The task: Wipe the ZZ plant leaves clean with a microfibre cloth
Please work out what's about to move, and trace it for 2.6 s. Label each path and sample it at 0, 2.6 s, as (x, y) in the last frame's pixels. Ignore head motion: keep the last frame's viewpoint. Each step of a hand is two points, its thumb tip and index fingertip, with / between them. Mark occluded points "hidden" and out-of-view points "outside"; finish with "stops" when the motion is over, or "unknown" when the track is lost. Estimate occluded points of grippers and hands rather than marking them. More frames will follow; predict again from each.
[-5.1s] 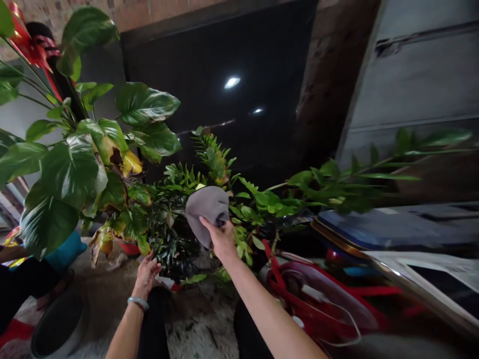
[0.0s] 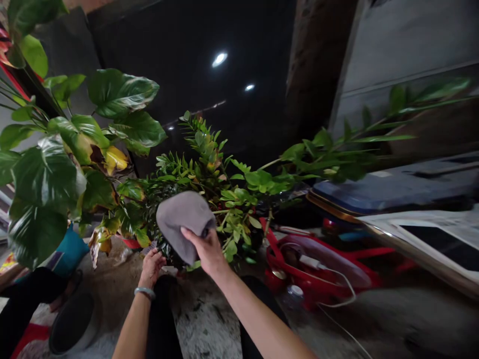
grey and yellow microfibre cloth: (185, 220) (178, 247)
right hand: (182, 232)/(188, 225) (179, 254)/(188, 247)

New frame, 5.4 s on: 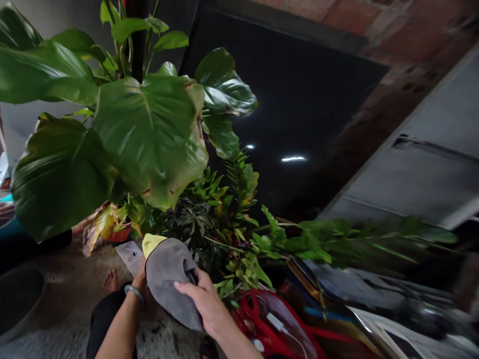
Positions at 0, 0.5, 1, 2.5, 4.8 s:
grey and yellow microfibre cloth: (171, 275) (191, 280) (214, 275) (187, 266) (192, 293)
right hand: (177, 275)/(180, 266) (195, 281)/(198, 273) (214, 269)/(215, 268) (191, 278)/(198, 272) (198, 294)/(203, 289)

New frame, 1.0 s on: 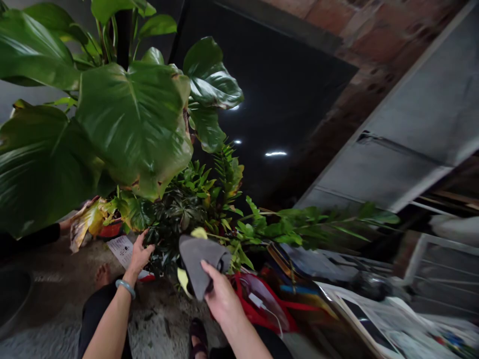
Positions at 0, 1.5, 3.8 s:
grey and yellow microfibre cloth: (201, 262) (177, 256) (181, 281)
right hand: (202, 257)/(202, 257) (180, 267)/(187, 261) (187, 281)/(192, 276)

